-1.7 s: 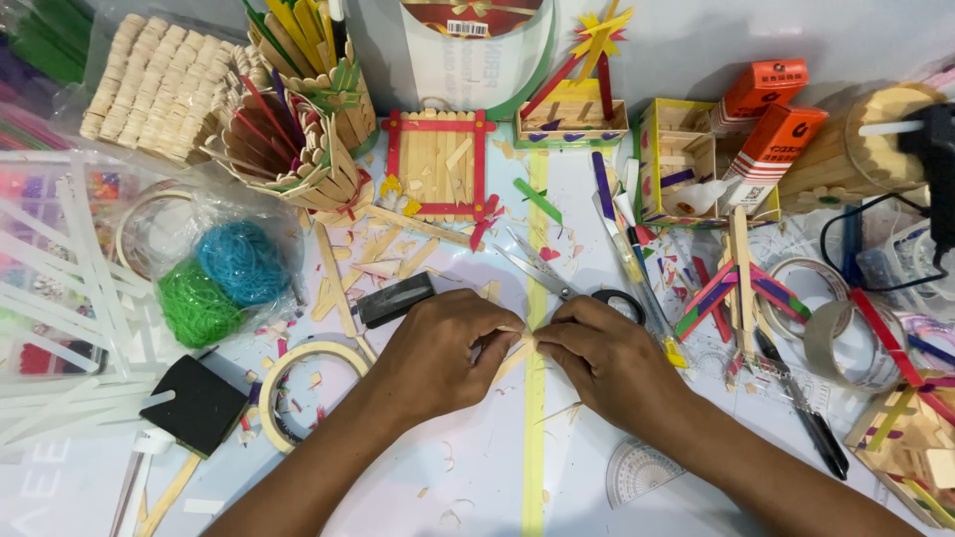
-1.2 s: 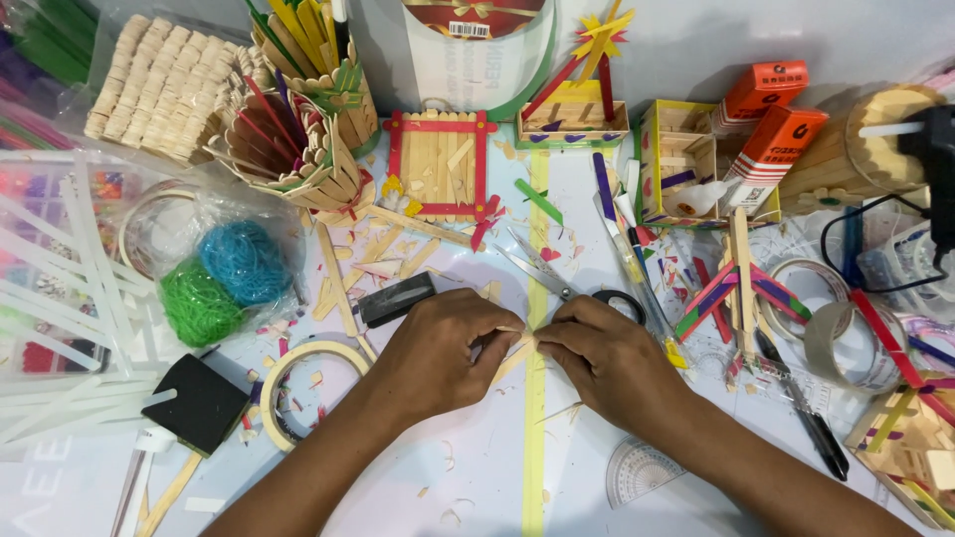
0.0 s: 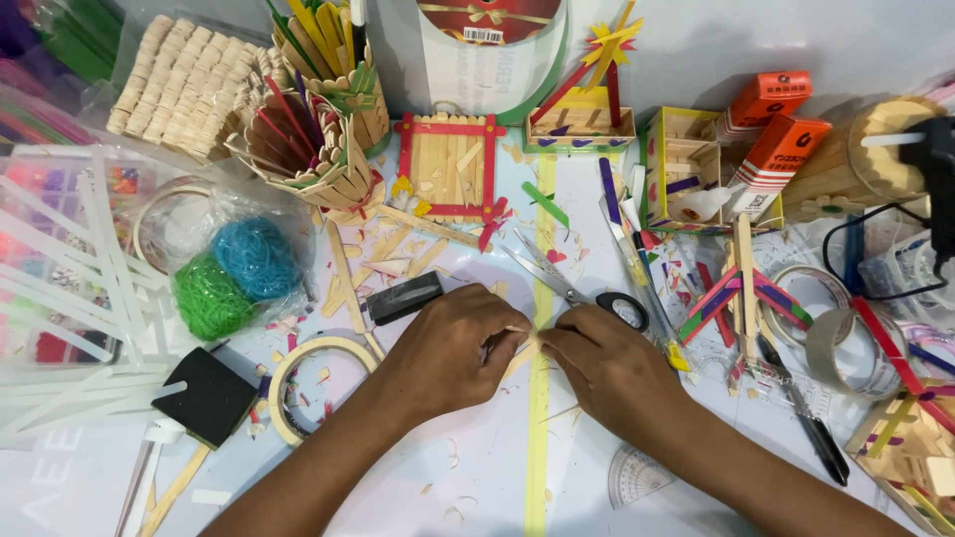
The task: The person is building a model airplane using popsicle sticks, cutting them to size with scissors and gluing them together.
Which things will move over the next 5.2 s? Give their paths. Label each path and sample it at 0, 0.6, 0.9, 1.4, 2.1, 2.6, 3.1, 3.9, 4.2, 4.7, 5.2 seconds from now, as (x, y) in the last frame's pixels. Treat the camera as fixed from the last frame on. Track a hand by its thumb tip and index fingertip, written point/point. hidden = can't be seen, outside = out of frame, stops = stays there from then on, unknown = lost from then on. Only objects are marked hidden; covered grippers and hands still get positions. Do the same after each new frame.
right hand: (548, 345)/(540, 333) (556, 346)/(542, 334) (551, 350)/(540, 331) (550, 341)/(549, 328) (548, 335)/(538, 334) (549, 339)/(536, 336) (543, 337)/(535, 335) (537, 333)/(534, 336) (547, 336)/(537, 335) (588, 318)/(576, 308) (712, 261)/(709, 249)

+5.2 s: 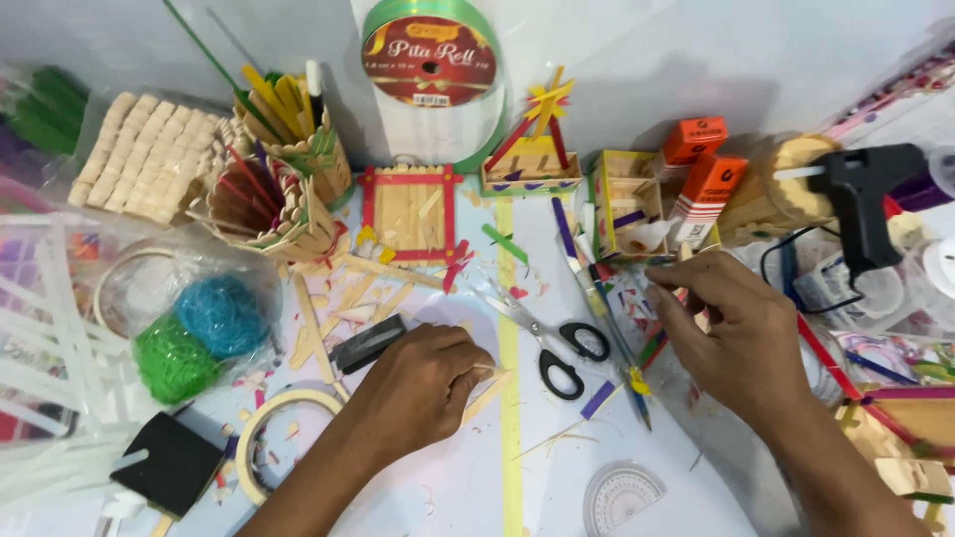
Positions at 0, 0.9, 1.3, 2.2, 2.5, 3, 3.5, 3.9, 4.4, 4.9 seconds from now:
small white glue bottle: (648, 234) (648, 235) (679, 270) (562, 396) (564, 395) (564, 394) (582, 381) (616, 342) (632, 304) (665, 211)
right hand: (655, 289)/(650, 278) (644, 237)/(662, 240) (679, 271)/(708, 266) (551, 407)/(546, 380) (552, 400)/(553, 377) (549, 393)/(553, 381) (585, 374)/(582, 365) (631, 339)/(615, 322) (638, 326)/(626, 283) (651, 223)/(684, 193)

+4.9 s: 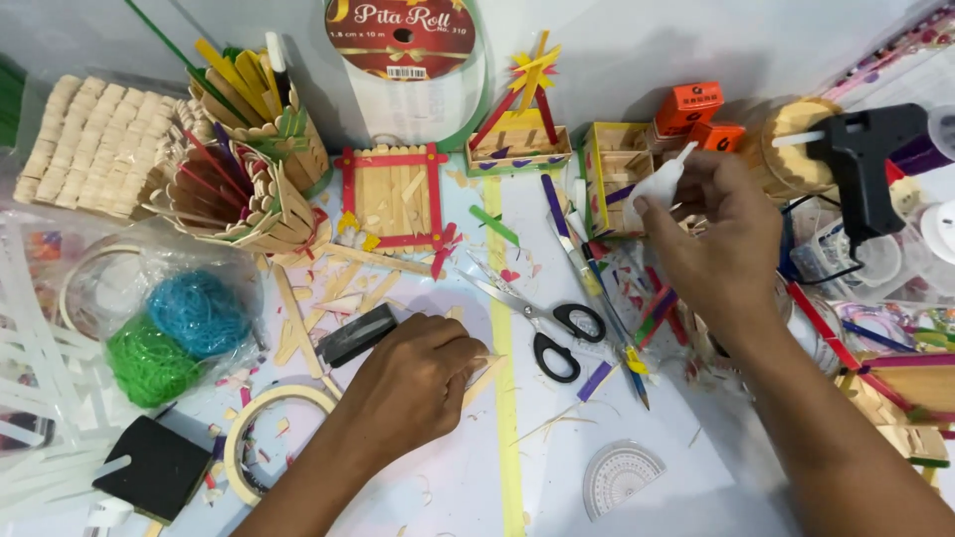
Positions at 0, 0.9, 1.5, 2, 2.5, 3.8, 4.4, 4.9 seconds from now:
star-shaped popsicle stick frame: (482, 376) (483, 376) (478, 379) (478, 379) (479, 379) (481, 378) (484, 375) (459, 359)
small white glue bottle: (660, 185) (634, 208) stops
left hand: (455, 360)/(482, 357) (459, 358)/(482, 357) (471, 354)/(481, 356) (470, 353)/(480, 355) (472, 353)/(480, 358) (463, 356)/(485, 353) (480, 360)/(486, 353) (419, 370)/(435, 325)
right hand: (645, 198)/(679, 165) (517, 355)/(518, 348) (496, 356)/(490, 360) (496, 353)/(489, 355) (495, 354)/(485, 354) (495, 359)/(490, 351) (512, 361)/(496, 345) (511, 366)/(499, 347)

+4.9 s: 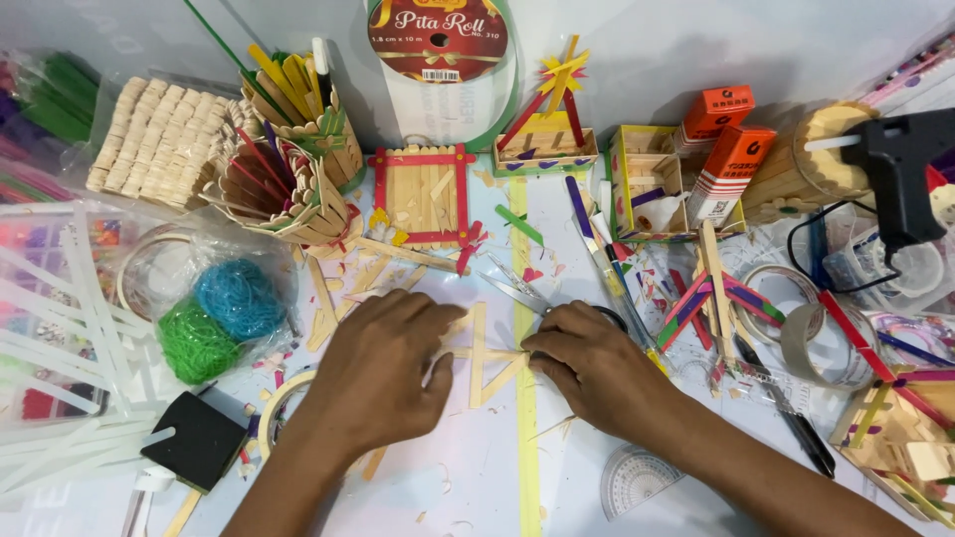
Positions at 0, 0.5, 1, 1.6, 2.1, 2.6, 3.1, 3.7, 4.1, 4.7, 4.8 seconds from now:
star-shaped popsicle stick frame: (480, 354) (473, 354) (473, 355) (481, 350) (502, 328) (512, 369) (498, 348) (472, 377) (464, 379) stops
short cut popsicle stick piece: (504, 352) (497, 355) (497, 355) (503, 350) (531, 328) (519, 354) (524, 342) (482, 351) (465, 345) stops
short cut popsicle stick piece: hidden hidden hidden hidden hidden hidden hidden hidden hidden (459, 342) (477, 360)
left hand: (442, 362)/(458, 319) (449, 360)/(428, 350) (458, 359)/(447, 336) (460, 349)/(446, 326) (485, 363)/(461, 267) (515, 363)/(509, 353) (474, 367)/(497, 308) (364, 298)/(363, 281) (391, 292)/(391, 282) (423, 323)/(448, 328) (452, 351)/(472, 354)
right hand: (531, 363)/(519, 344) (530, 360)/(520, 347) (531, 360)/(518, 343) (541, 365)/(530, 353) (564, 332)/(561, 341) (546, 352)/(543, 362) (557, 343)/(553, 348) (508, 315)/(495, 321) (518, 291)/(498, 295) (499, 326)/(490, 334) (486, 357)/(478, 361)

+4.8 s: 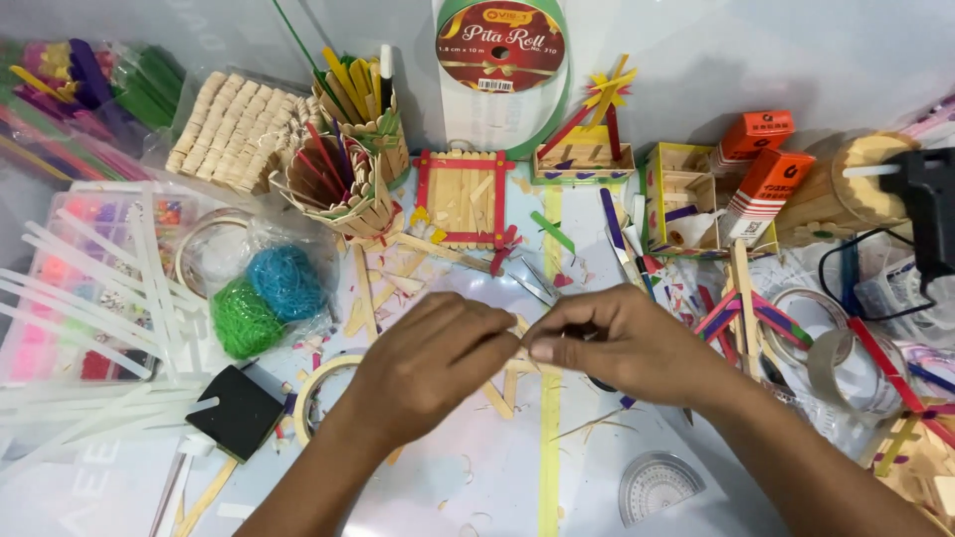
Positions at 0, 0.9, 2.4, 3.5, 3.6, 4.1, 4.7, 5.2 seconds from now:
star-shaped popsicle stick frame: (509, 376) (517, 363) (508, 347) stops
short cut popsicle stick piece: (524, 351) (565, 340) (522, 363) (526, 357) (527, 356) (524, 357) (503, 346) hidden
left hand: (505, 338)/(521, 343) (528, 430)/(493, 356) (507, 366)/(504, 364) (487, 370)/(510, 335) (479, 373)/(510, 332) (507, 366)/(505, 361) (500, 360)/(499, 360) (480, 374)/(498, 358)
right hand: (531, 349)/(520, 353) (567, 357)/(560, 332) (539, 375)/(530, 355) (513, 366)/(509, 355) (515, 366)/(511, 355) (515, 364)/(514, 358) (502, 336)/(493, 300) (447, 324)/(428, 326)

